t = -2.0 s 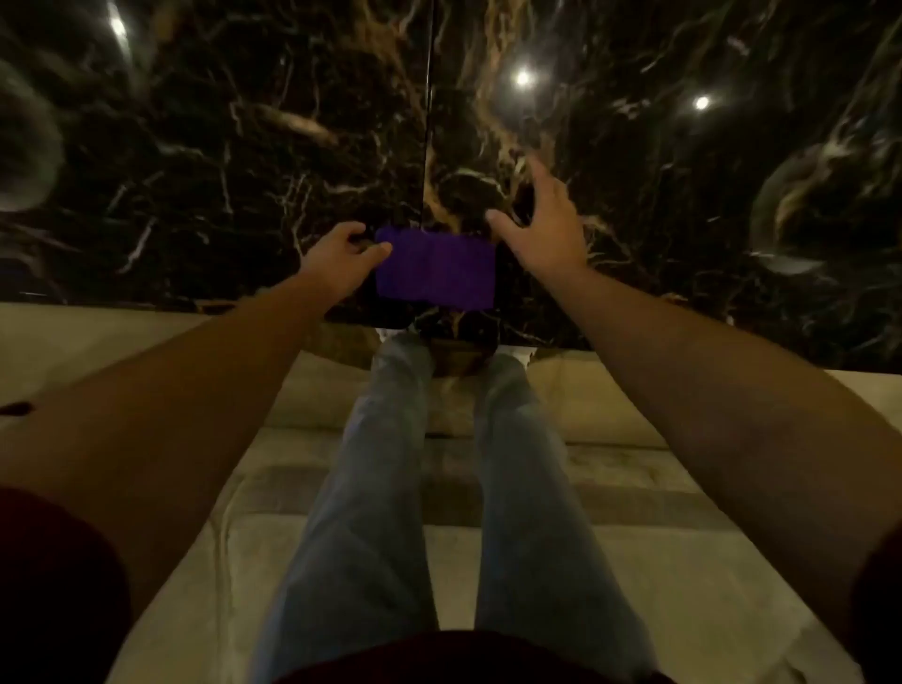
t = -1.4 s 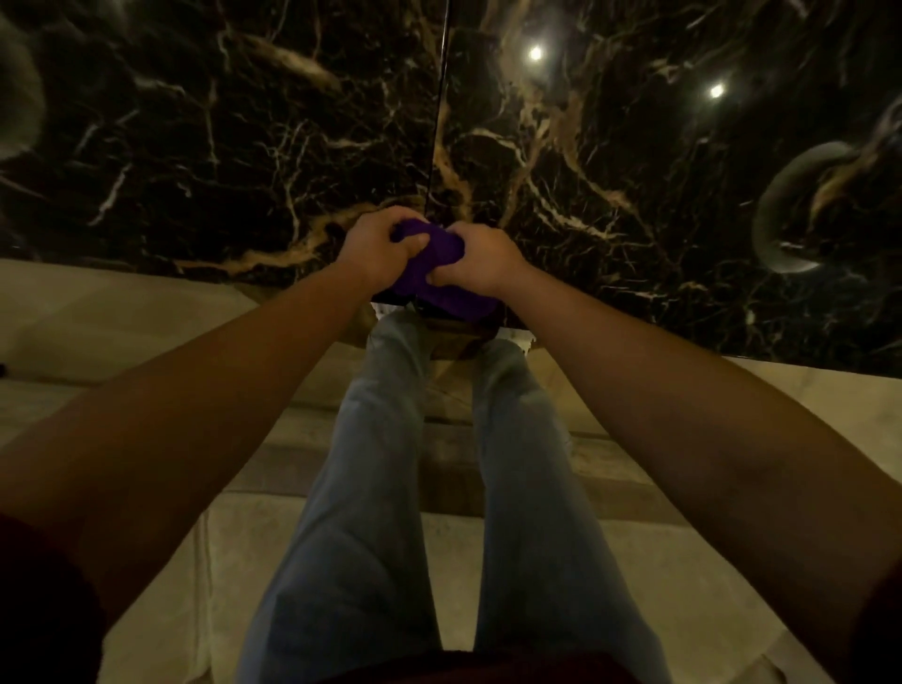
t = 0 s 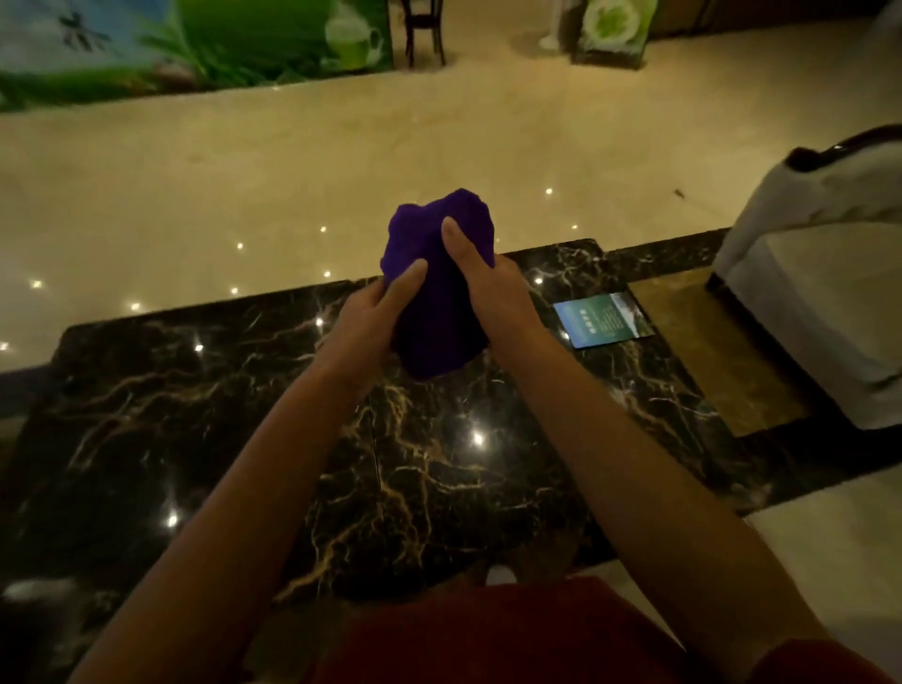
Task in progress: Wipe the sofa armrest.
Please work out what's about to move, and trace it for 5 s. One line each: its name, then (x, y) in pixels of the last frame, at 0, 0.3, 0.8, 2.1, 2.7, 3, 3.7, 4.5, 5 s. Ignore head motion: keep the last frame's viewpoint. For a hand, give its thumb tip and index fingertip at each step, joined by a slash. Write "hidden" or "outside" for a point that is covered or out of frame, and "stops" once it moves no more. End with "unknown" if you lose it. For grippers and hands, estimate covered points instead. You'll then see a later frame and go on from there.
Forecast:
purple cloth: (438, 282) (463, 322) (755, 496) outside outside outside outside outside outside
left hand: (426, 267)/(433, 276) (460, 306)/(468, 298) (795, 487)/(802, 501) outside outside outside outside outside outside
right hand: (438, 235)/(435, 272) (478, 274)/(476, 277) (811, 485)/(831, 479) outside outside outside outside outside outside

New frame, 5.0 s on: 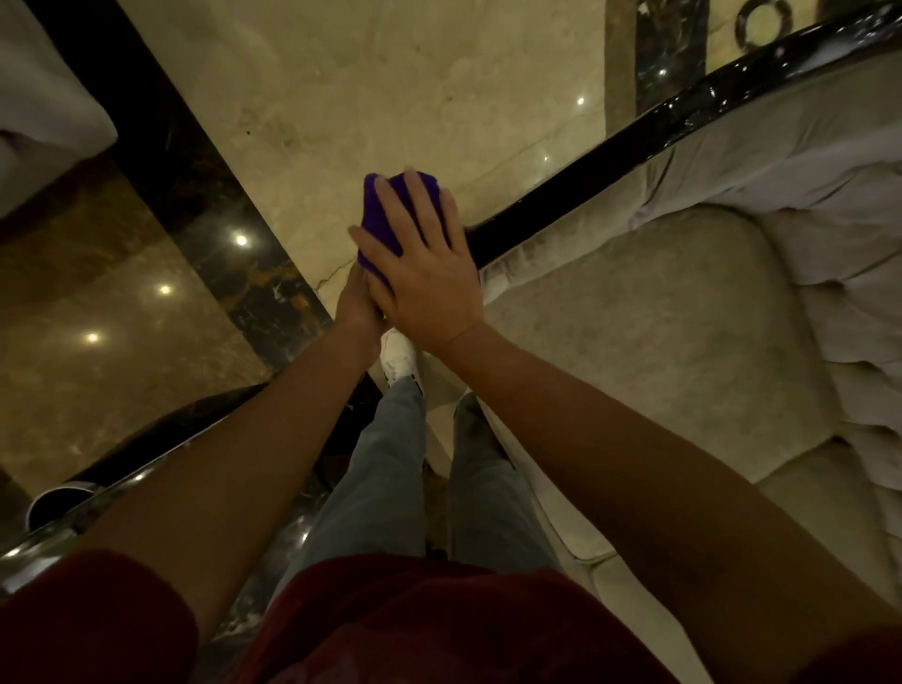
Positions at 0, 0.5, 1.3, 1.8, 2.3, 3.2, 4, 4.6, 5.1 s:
purple cloth: (397, 220) (486, 198) (617, 109) (505, 192) (647, 103) outside (806, 19) (839, 0) outside
left hand: (373, 251)/(387, 250) (408, 230)/(390, 205) (422, 223)/(395, 210) (413, 211)/(399, 208) (571, 163)/(551, 178) (724, 40)/(672, 109) (710, 43)/(662, 94) (701, 53)/(663, 101) (728, 42)/(666, 87)
right hand: (374, 260)/(367, 219) (470, 229)/(469, 204) (603, 122)/(601, 79) (474, 219)/(482, 216) (653, 93)/(644, 96) outside (808, 25)/(812, 14) outside outside

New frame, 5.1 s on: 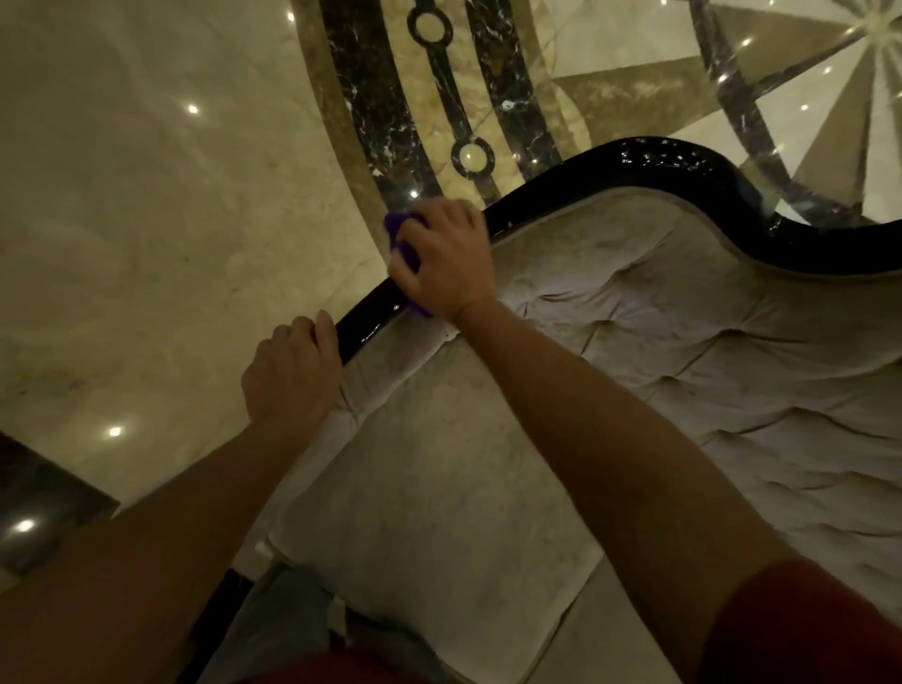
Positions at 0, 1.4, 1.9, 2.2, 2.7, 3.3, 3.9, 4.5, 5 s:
purple cloth: (409, 251) (672, 145) outside outside (725, 190) (610, 144) (404, 259) (404, 406) outside
left hand: (320, 316)/(309, 339) (553, 137)/(514, 179) (585, 168)/(536, 178) (582, 167)/(532, 181) (579, 165)/(535, 183) (515, 176)/(490, 162) (335, 301)/(324, 303) (378, 338)/(366, 341) outside
right hand: (395, 252)/(409, 240) (688, 119)/(696, 116) (822, 226)/(859, 202) (895, 232)/(899, 208) (745, 146)/(727, 162) (602, 132)/(618, 113) (381, 284)/(383, 262) (428, 379)/(419, 362) outside

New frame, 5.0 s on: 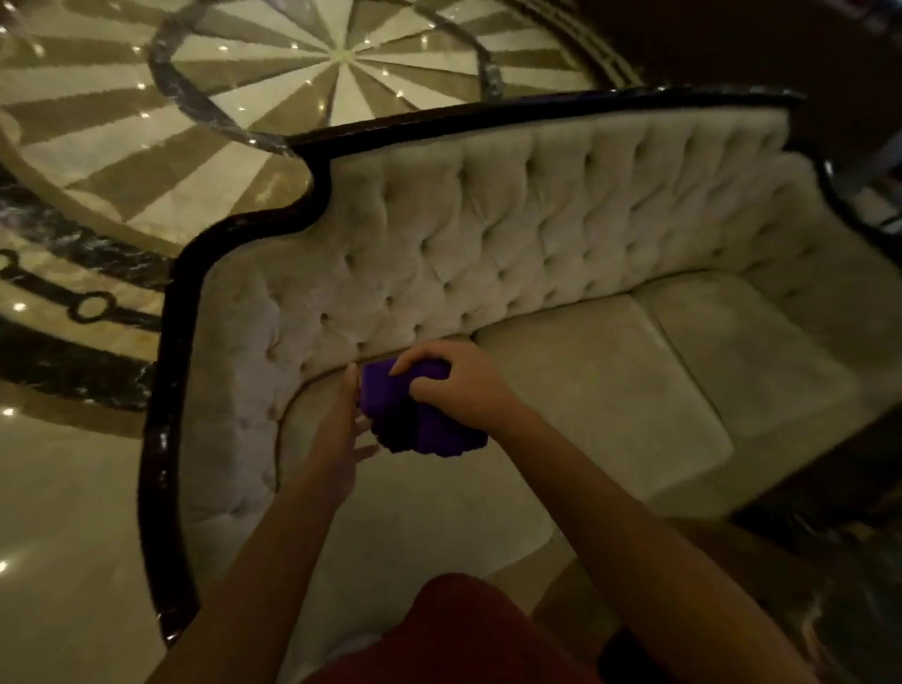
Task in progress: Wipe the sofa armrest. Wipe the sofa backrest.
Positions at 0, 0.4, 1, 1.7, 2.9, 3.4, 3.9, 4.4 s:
purple cloth: (413, 409) (680, 497) outside outside outside outside outside outside
left hand: (358, 378)/(378, 381) (636, 424)/(659, 459) (899, 527)/(895, 510) outside outside outside outside (867, 277)/(870, 283)
right hand: (409, 385)/(392, 371) (696, 480)/(681, 449) outside outside outside outside outside outside

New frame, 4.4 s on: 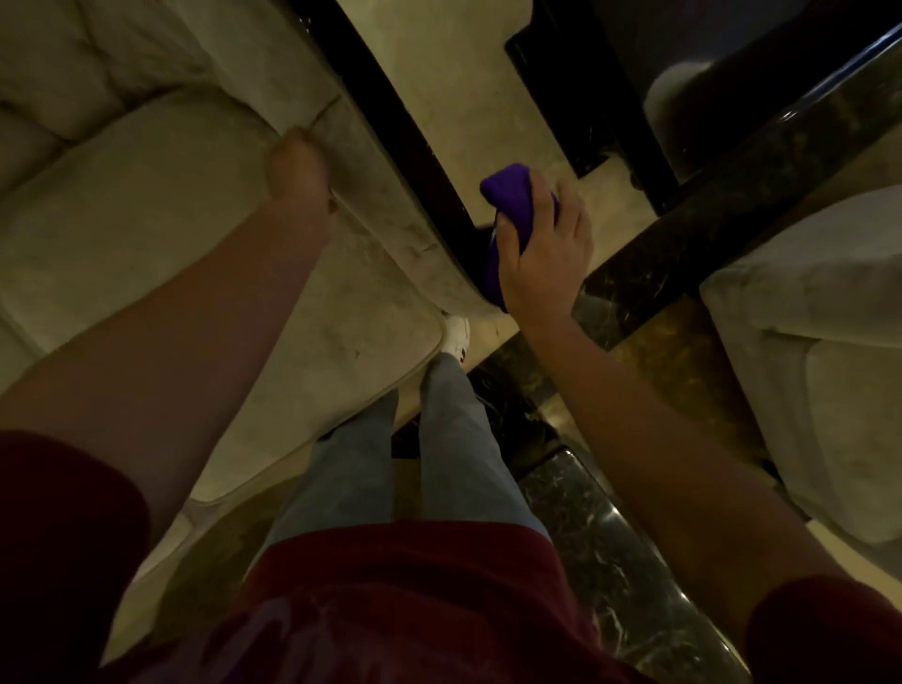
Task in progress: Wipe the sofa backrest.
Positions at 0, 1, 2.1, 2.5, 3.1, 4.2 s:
purple cloth: (510, 223) (430, 143) outside outside outside outside
left hand: (304, 134)/(327, 144) (260, 47)/(219, 40) (245, 5)/outside (245, 15)/outside outside outside
right hand: (506, 212)/(541, 175) (401, 140)/(441, 94) outside outside outside outside

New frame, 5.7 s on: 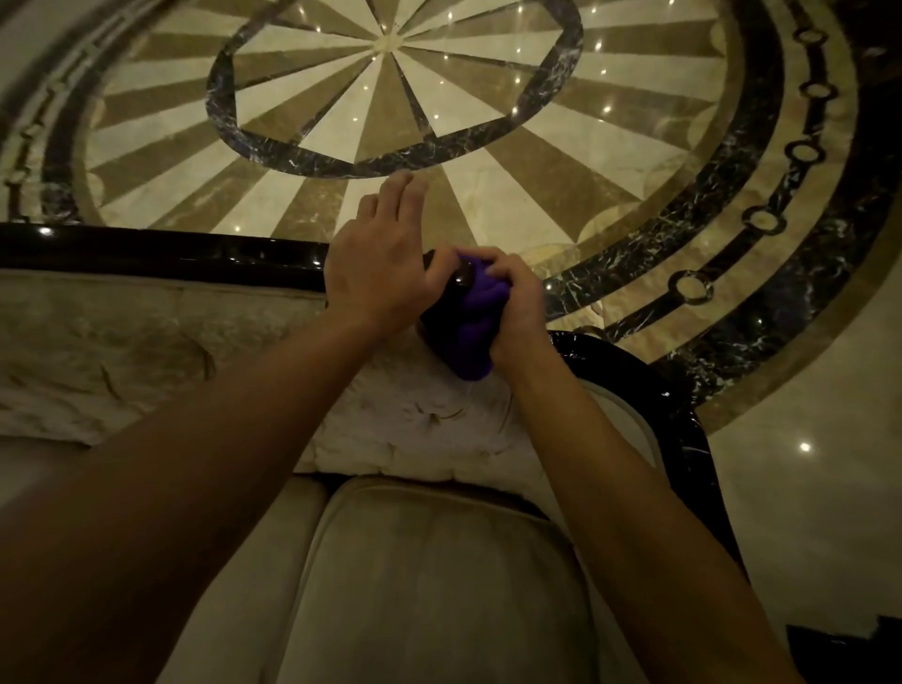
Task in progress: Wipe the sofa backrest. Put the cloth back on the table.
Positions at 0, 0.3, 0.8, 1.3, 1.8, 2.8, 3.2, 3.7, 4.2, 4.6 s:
purple cloth: (468, 316) (531, 344) (644, 385) (486, 353) (651, 399) outside outside outside hidden outside
left hand: (447, 238)/(414, 177) (428, 231)/(409, 251) (425, 231)/(408, 256) (424, 233)/(409, 238) (422, 230)/(402, 256) outside outside unknown
right hand: (480, 267)/(457, 256) (471, 301)/(466, 307) (612, 343)/(619, 328) (471, 303)/(459, 284) (615, 363)/(631, 353) outside outside outside unknown

